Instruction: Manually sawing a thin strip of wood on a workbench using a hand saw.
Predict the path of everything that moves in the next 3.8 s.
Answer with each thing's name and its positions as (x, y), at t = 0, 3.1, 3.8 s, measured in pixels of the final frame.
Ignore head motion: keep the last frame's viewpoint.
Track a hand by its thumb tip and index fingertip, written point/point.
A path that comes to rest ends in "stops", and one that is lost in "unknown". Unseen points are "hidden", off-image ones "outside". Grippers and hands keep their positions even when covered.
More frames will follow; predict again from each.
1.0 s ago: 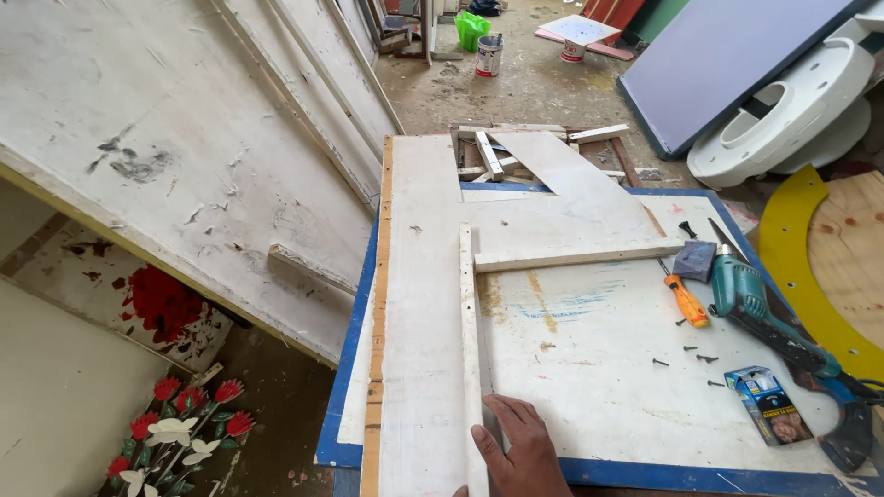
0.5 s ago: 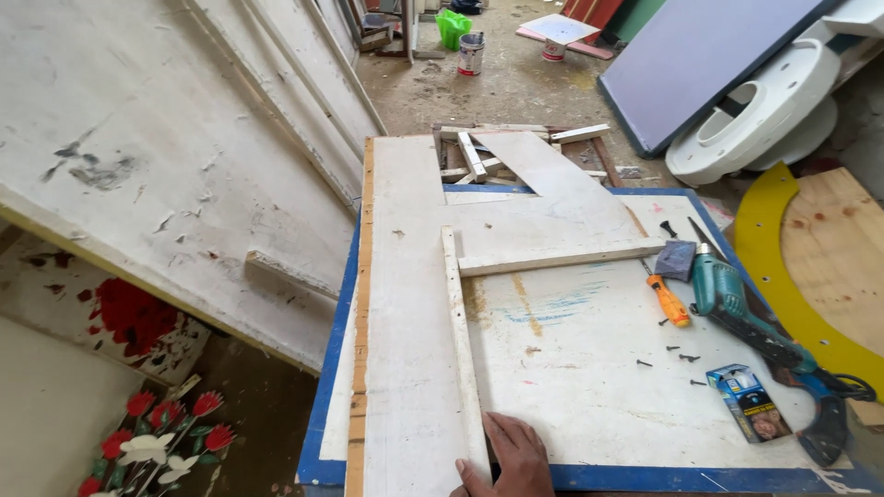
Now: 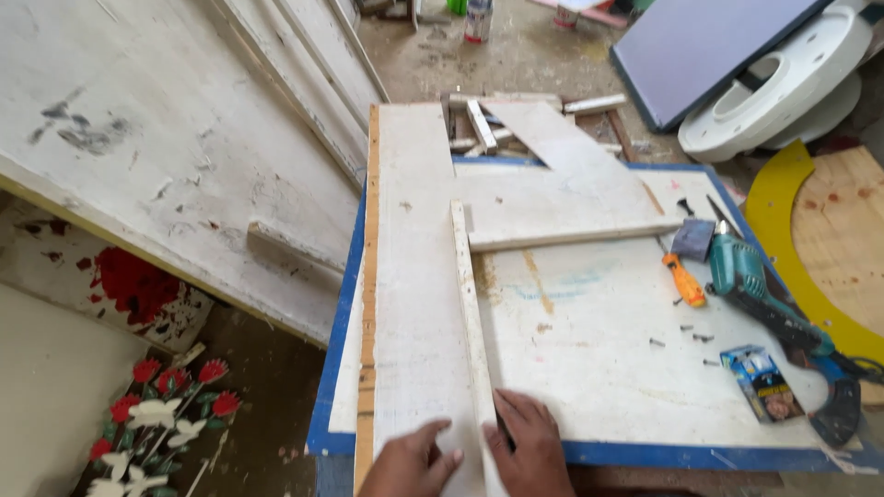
left hand: (461, 452)/(450, 417) (452, 479)/(431, 454) (471, 469)/(436, 409)
right hand: (490, 418)/(492, 391) (460, 350)/(463, 318) (462, 350)/(466, 313)

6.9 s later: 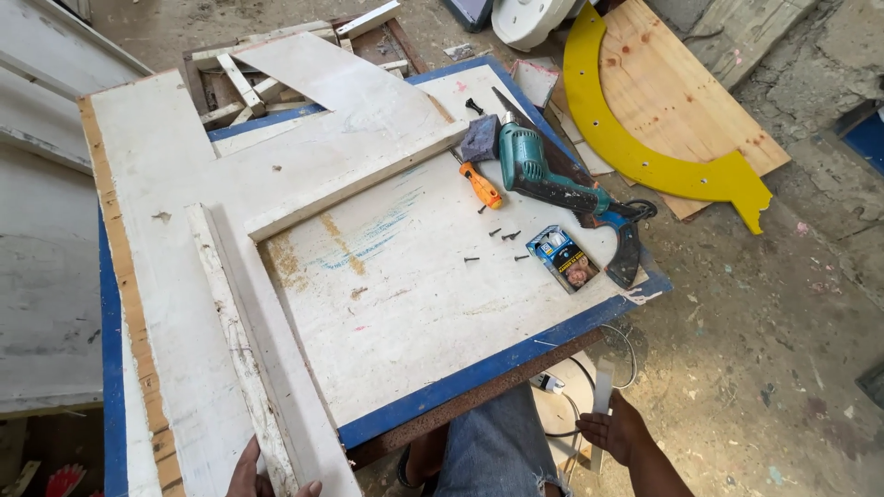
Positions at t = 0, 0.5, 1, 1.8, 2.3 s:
scuffed white wooden strip: (245, 356) hidden hidden (275, 371) (271, 342)
right hand: (619, 390)/(602, 404) (606, 384)/(589, 402) (611, 388)/(606, 400) (568, 398)/(572, 372) (327, 469)/(313, 403)

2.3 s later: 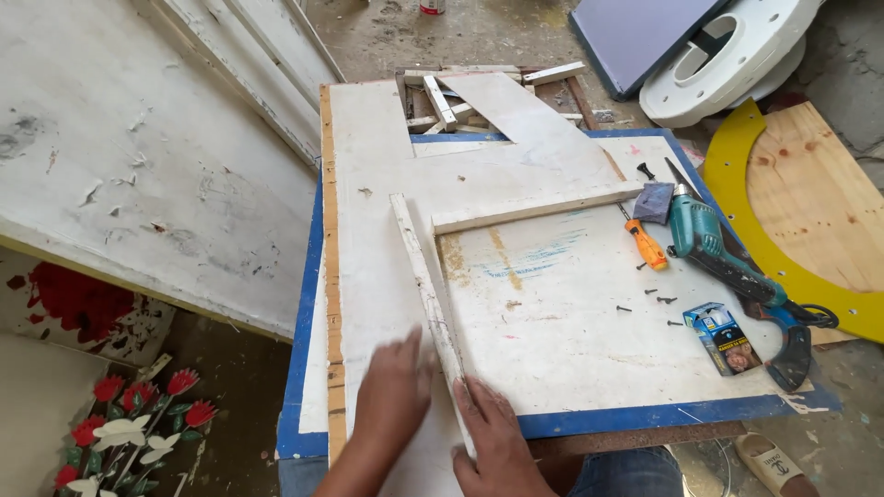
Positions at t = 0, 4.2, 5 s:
scuffed white wooden strip: (434, 320) (417, 351) (417, 364)
white cut-out plywood panel with batten: (414, 191) (396, 182) (399, 179)
left hand: (433, 361)/(420, 329) (428, 341)/(394, 304) (427, 335)/(394, 302)
right hand: (452, 450)/(458, 386) (434, 473)/(452, 467) outside/(433, 409)

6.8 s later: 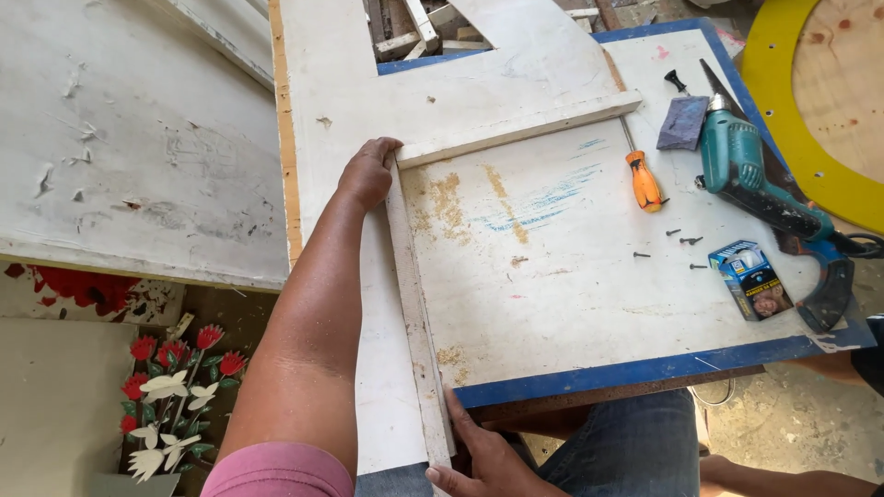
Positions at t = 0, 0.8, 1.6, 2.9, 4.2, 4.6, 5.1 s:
scuffed white wooden strip: (416, 315) (420, 312) (420, 313) (431, 287) (430, 282) (427, 277) (426, 276)
white cut-out plywood panel with batten: (380, 117) (380, 117) (380, 117) (379, 94) stops
left hand: (388, 154)/(400, 147) (386, 156)/(401, 140) (386, 158)/(402, 142) (388, 130)/(402, 119) (387, 126)/(399, 112) stops
right hand: (427, 467)/(451, 382) (427, 493)/(452, 392) (431, 491)/(452, 392) (452, 415)/(465, 347) (455, 426)/(468, 366) stops

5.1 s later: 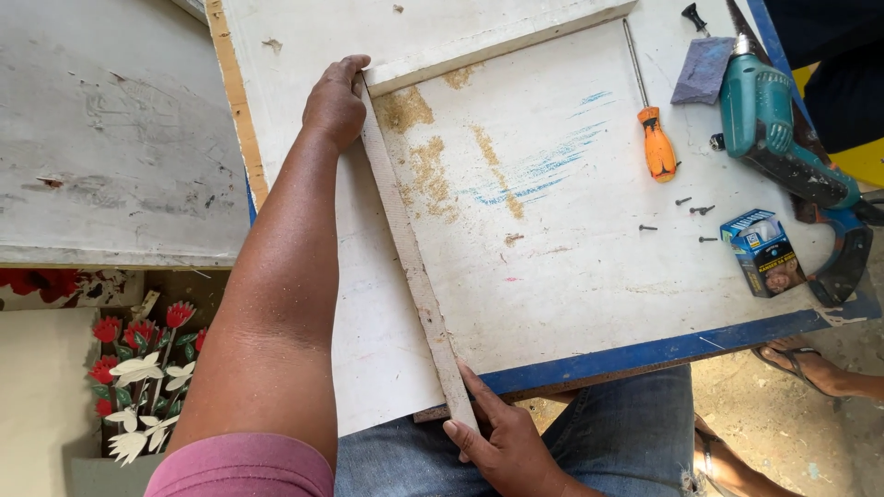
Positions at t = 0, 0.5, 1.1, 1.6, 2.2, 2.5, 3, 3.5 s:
white cut-out plywood panel with batten: (343, 39) (343, 39) (343, 39) (343, 39) (343, 39) (343, 39) (345, 34) (332, 227)
left hand: (354, 81)/(367, 61) (353, 87)/(368, 63) (352, 88)/(371, 72) (353, 88)/(373, 71) (382, 96)/(372, 101) (430, 144)/(370, 108) (437, 150)/(370, 111) (433, 152)/(369, 109)
right hand: (449, 424)/(461, 361) (451, 423)/(464, 361) (451, 424)/(464, 361) (452, 421)/(464, 361) (453, 417)/(468, 358) (448, 420)/(459, 356) (838, 231)/outside (842, 230)/outside

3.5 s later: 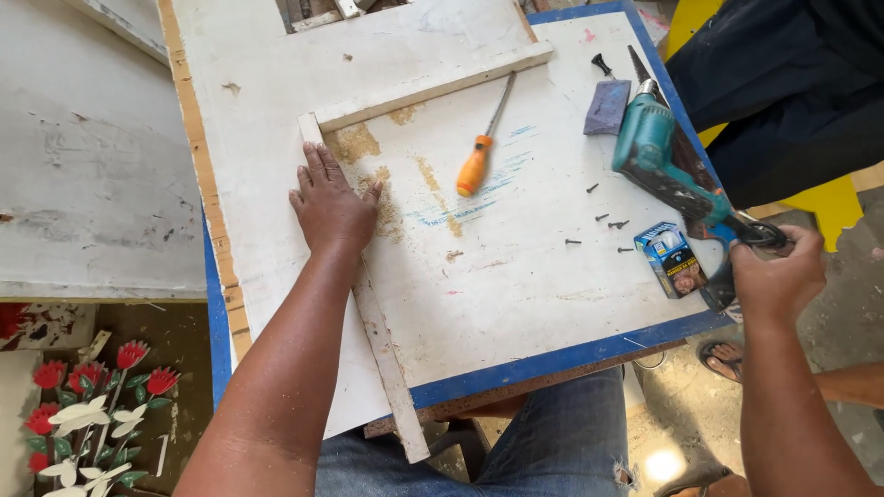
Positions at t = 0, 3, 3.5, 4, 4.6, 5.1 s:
scuffed white wooden strip: (362, 287) (377, 294) (374, 299) stops
hand saw with blue and black handle: (704, 193) (559, 403) (396, 416) (396, 422) (397, 429) (403, 429)
teal electric drill: (658, 155) (540, 188) stops
left hand: (378, 182)/(318, 144) (364, 182)/(352, 181) (358, 185)/(350, 185) (363, 185)/(353, 183) (354, 191)/(350, 191) (346, 203)/(357, 196)
right hand: (734, 242)/(781, 230) (650, 413)/(630, 378) (478, 398)/(478, 380) (484, 410)/(483, 382) (520, 411)/(479, 394) (537, 402)/(481, 397)

